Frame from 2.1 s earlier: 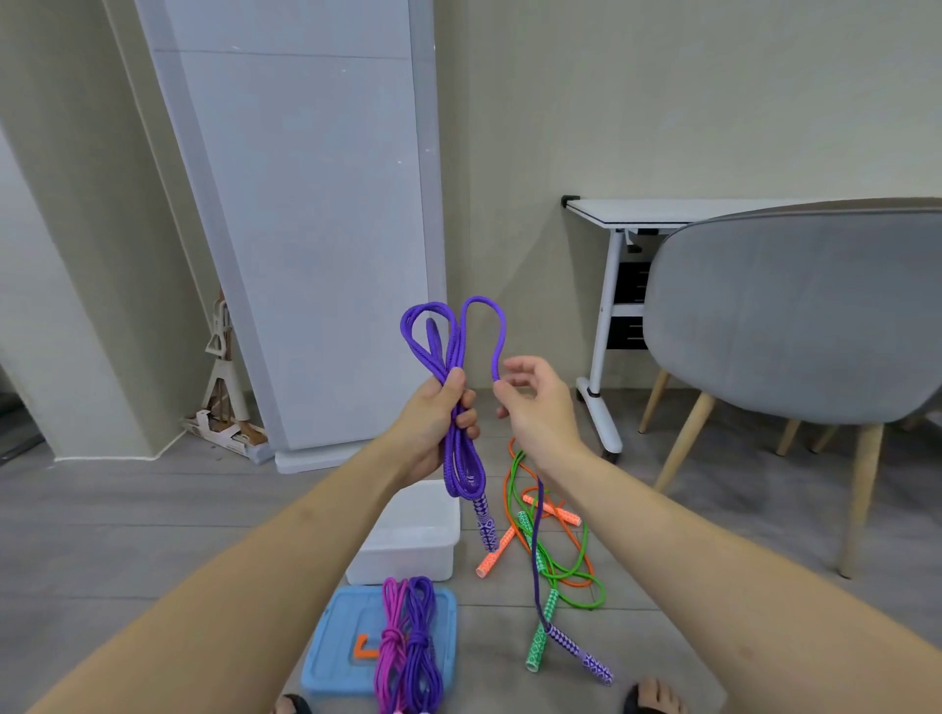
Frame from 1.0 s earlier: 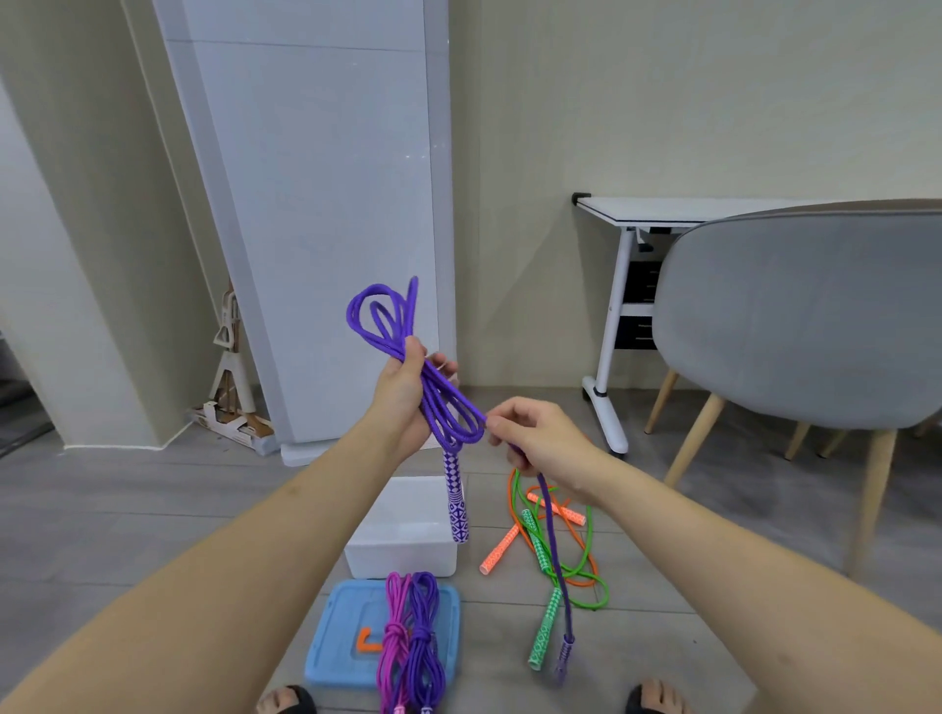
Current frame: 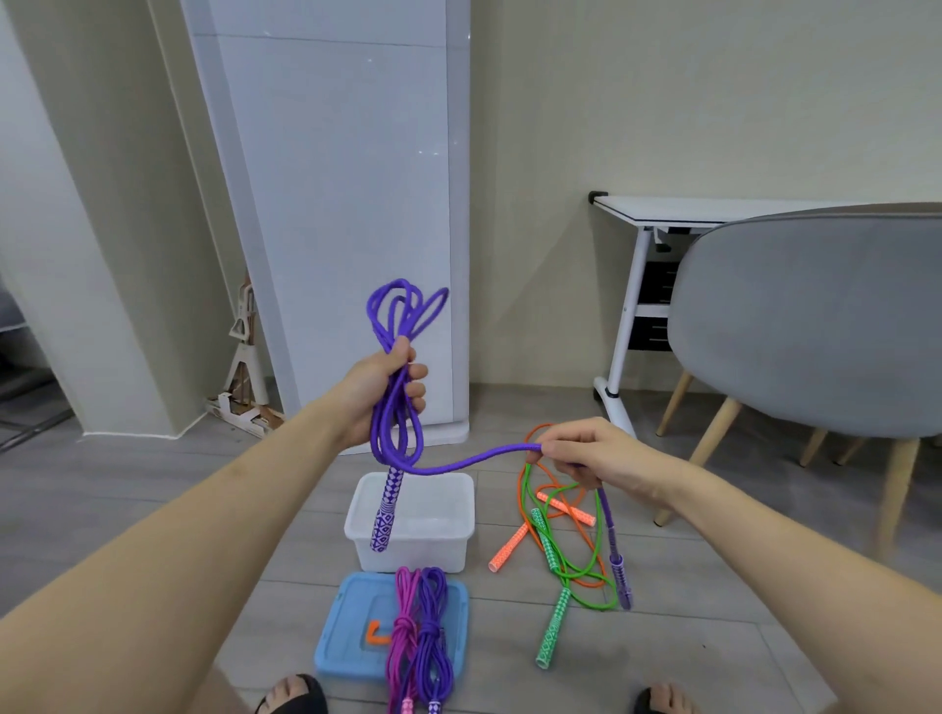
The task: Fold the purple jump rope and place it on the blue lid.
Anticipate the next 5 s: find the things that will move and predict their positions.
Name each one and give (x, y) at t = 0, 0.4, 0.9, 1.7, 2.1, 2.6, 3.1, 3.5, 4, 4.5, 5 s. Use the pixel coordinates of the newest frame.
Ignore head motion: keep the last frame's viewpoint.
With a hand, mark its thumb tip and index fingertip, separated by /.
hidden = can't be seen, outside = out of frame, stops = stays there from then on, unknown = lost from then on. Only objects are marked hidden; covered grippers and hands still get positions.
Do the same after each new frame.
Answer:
purple jump rope with patterned handles: (397, 383) (459, 421) (479, 439) (507, 492) (484, 431) (493, 407) (511, 497) (500, 421) (496, 388) (488, 380) (485, 377)
left hand: (409, 341)/(413, 361) (482, 393)/(485, 412) (509, 414)/(518, 417) (495, 515)/(502, 485) (502, 474)/(474, 426) (528, 427)/(517, 418) (557, 476)/(522, 492) (505, 420)/(489, 413) (489, 350)/(494, 381) (485, 338)/(482, 374) (472, 371)/(482, 372)
right hand: (543, 445)/(531, 462) (521, 431)/(509, 444) (532, 413)/(533, 430) (547, 437)/(559, 453) (508, 418)/(516, 434) (531, 440)/(544, 454) (539, 457)/(558, 469) (532, 416)/(535, 432) (532, 411)/(536, 424) (518, 415)/(519, 428) (527, 397)/(522, 410)

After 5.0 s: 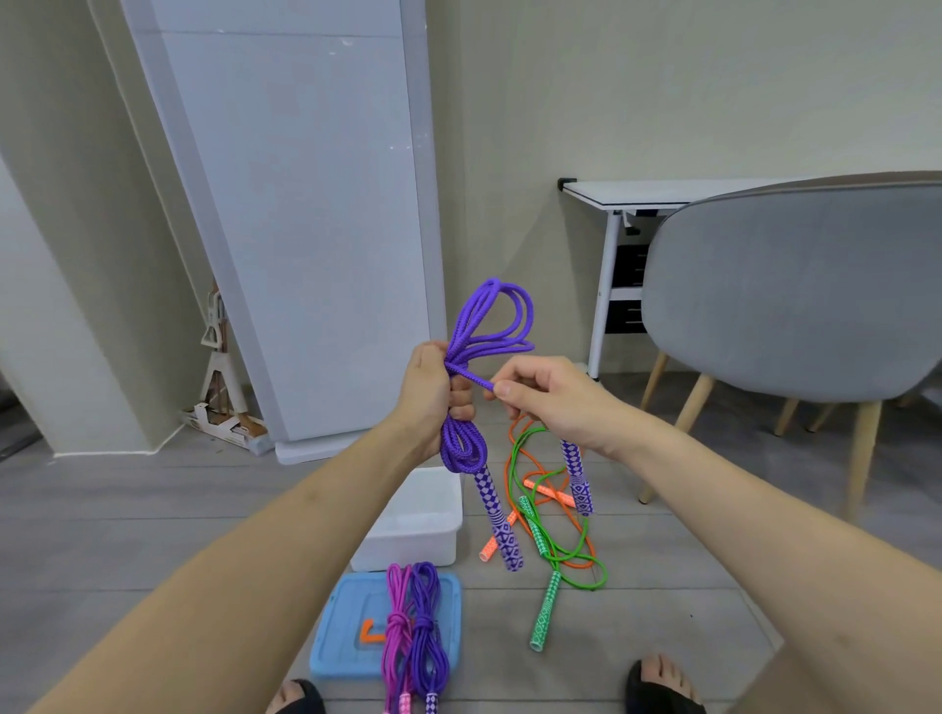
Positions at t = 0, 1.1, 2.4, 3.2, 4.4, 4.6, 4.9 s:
purple jump rope with patterned handles: (456, 368) (501, 377) (489, 366) (476, 357) (487, 362) (492, 361) (483, 359)
left hand: (444, 363)/(453, 363) (501, 338)/(531, 388) (474, 324)/(511, 369) (458, 314)/(498, 353) (480, 329)/(494, 346) (485, 327)/(498, 348) (469, 322)/(484, 323)
right hand: (498, 385)/(494, 399) (514, 382)/(506, 384) (513, 416)/(498, 380) (504, 416)/(496, 370) (529, 411)/(520, 350) (543, 397)/(536, 346) (524, 394)/(523, 378)

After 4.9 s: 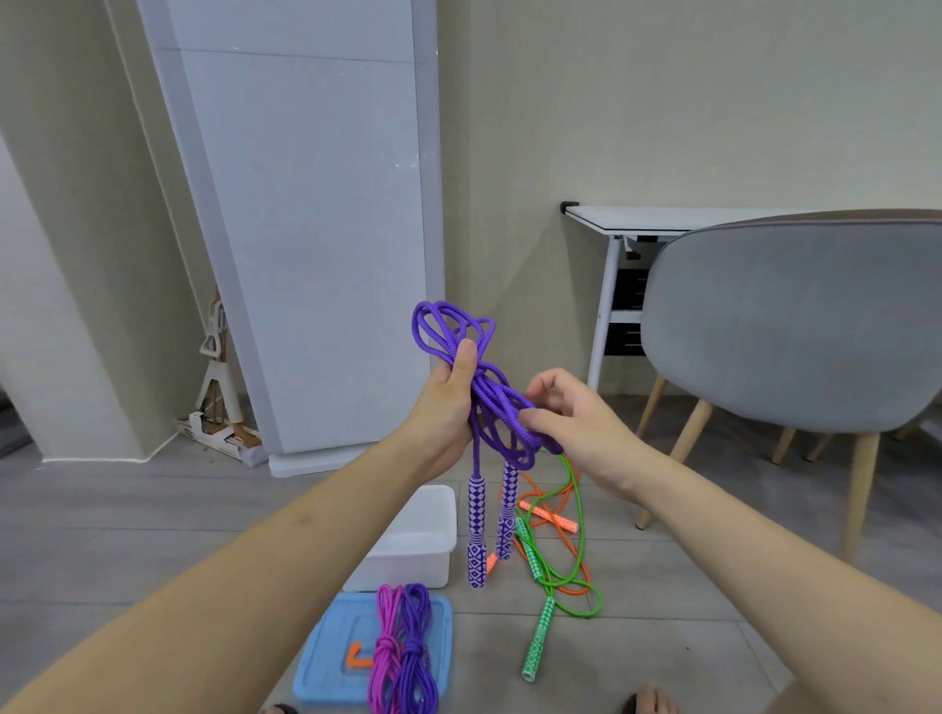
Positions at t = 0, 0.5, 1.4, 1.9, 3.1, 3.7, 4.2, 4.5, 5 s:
purple jump rope with patterned handles: (484, 380) (471, 373) (486, 384) (491, 391) (485, 374) (492, 385) (500, 394) (496, 401) (532, 423)
left hand: (472, 342)/(487, 344) (454, 335)/(468, 357) (476, 340)/(487, 350) (479, 349)/(511, 394) (478, 343)/(485, 363) (485, 351)/(492, 372) (498, 364)/(500, 378) (495, 377)/(498, 382) (547, 438)/(548, 432)
right hand: (525, 417)/(524, 401) (492, 448)/(497, 408) (514, 424)/(508, 414) (520, 432)/(520, 423) (543, 416)/(540, 418) (546, 388)/(551, 390) (531, 390)/(523, 384) (517, 408)/(509, 413) (499, 380)/(503, 379)

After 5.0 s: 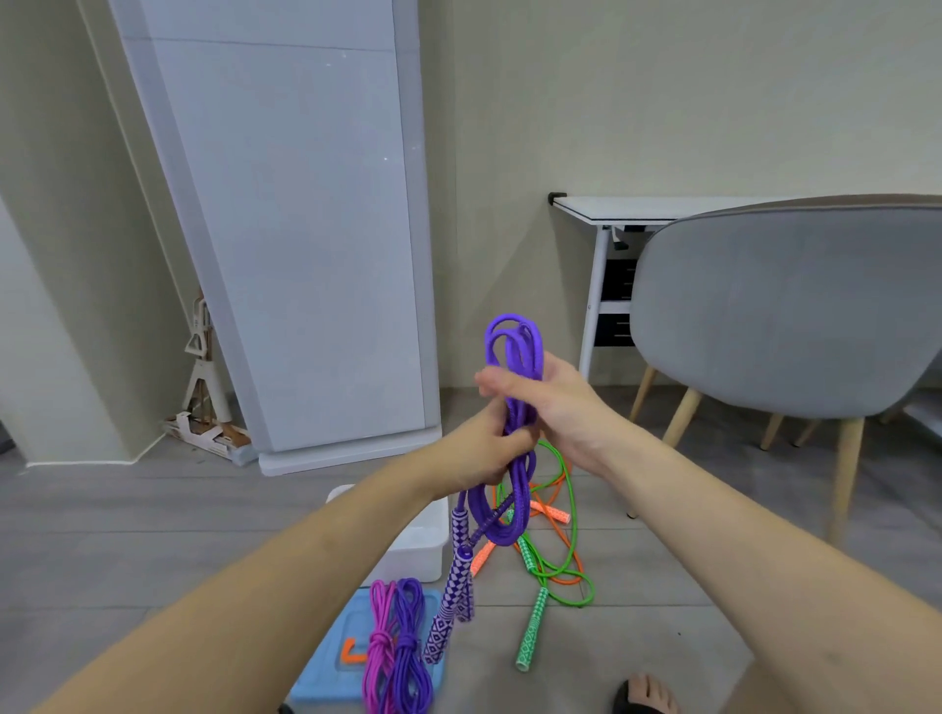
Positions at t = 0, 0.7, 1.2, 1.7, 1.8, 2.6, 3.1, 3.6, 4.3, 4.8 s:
purple jump rope with patterned handles: (518, 415) (542, 424) (565, 444) (552, 448) (547, 451) (537, 427) (534, 439) (542, 434) (564, 429) (568, 427)
left hand: (533, 430)/(534, 423) (552, 540)/(530, 476) (499, 532)/(492, 517) (516, 567)/(507, 557) (529, 551)/(528, 527) (489, 455)/(492, 476) (487, 465)/(495, 479) (500, 462)/(508, 480) (507, 450)/(527, 485) (517, 455)/(538, 478)
right hand: (483, 372)/(488, 371) (545, 333)/(546, 348) (584, 347)/(608, 366) (559, 342)/(589, 359) (553, 337)/(581, 357) (555, 383)/(545, 379) (591, 349)/(608, 356) (589, 327)/(594, 342) (600, 339)/(596, 356) (600, 337)/(599, 353)

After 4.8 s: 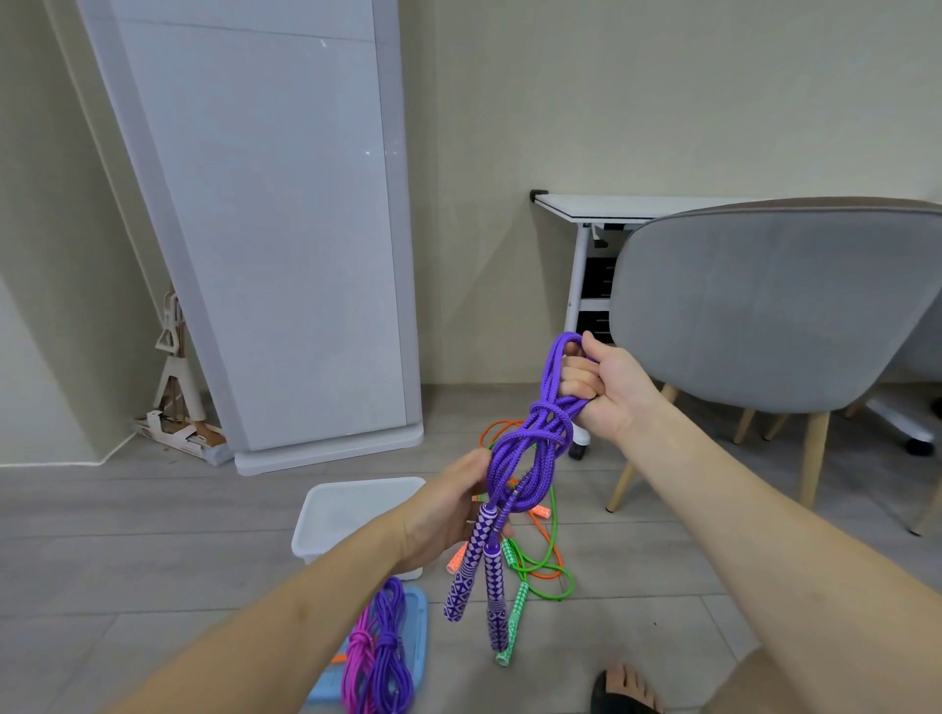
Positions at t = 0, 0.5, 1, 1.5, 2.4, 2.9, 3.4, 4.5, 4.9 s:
purple jump rope with patterned handles: (546, 424) (544, 452) (525, 445) (519, 435) (504, 402) (519, 391) (522, 389) (534, 421) (542, 412)
left hand: (496, 452)/(517, 475) (495, 507)/(489, 475) (503, 497)/(500, 460) (481, 458)/(489, 456) (471, 454)/(496, 430) (475, 451)/(493, 447) (471, 458)/(492, 449) (481, 474)/(490, 468) (515, 498)/(505, 459)
right hand: (578, 334)/(577, 350) (570, 346)/(584, 363) (563, 345)/(564, 364) (560, 348)/(556, 363) (473, 415)/(498, 384) (510, 368)/(499, 360) (530, 325)/(517, 339) (555, 347)/(562, 370) (571, 338)/(578, 362)

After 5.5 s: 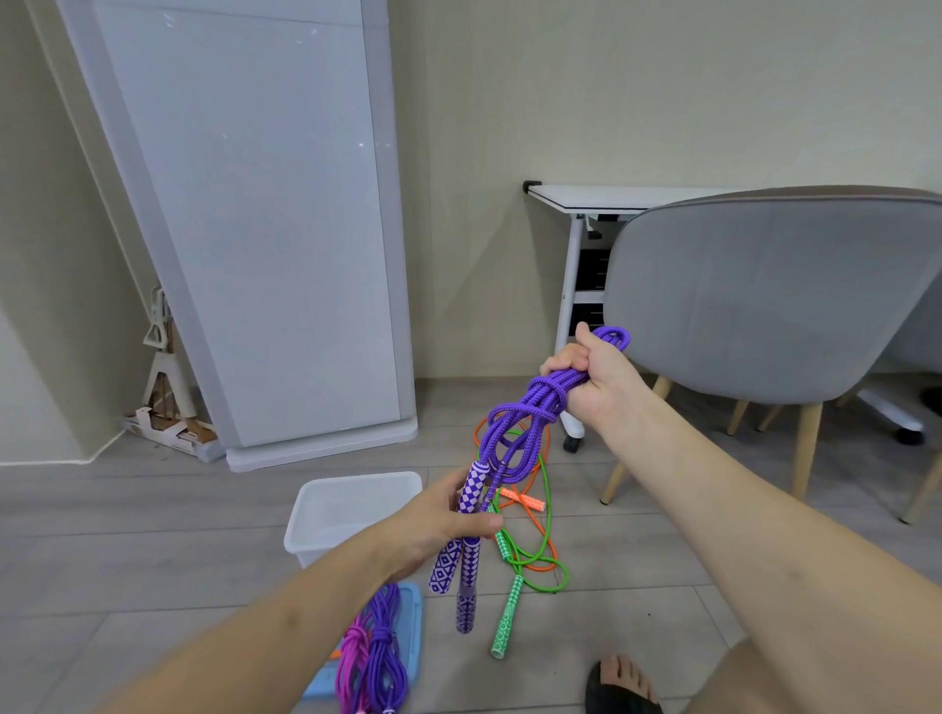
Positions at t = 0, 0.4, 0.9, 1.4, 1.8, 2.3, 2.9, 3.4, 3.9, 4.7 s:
purple jump rope with patterned handles: (540, 400) (537, 404) (536, 404) (522, 420) (506, 432) (489, 427) (485, 436) (429, 379) (398, 366) (362, 362)
left hand: (501, 527)/(506, 485) (505, 563)/(507, 525) (507, 537)/(506, 514) (487, 430)/(503, 453) (487, 414)/(499, 429) (463, 400)/(506, 438) (497, 407)/(506, 425) (417, 340)/(448, 358) (374, 329)/(410, 345) (351, 322)/(364, 339)
right hand: (576, 326)/(583, 353) (572, 325)/(580, 353) (572, 322)/(577, 345) (546, 329)/(558, 356) (506, 342)/(515, 367) (498, 342)/(499, 368) (463, 340)/(463, 377) (473, 461)/(459, 453) (409, 463)/(420, 466) (441, 470)/(425, 467)

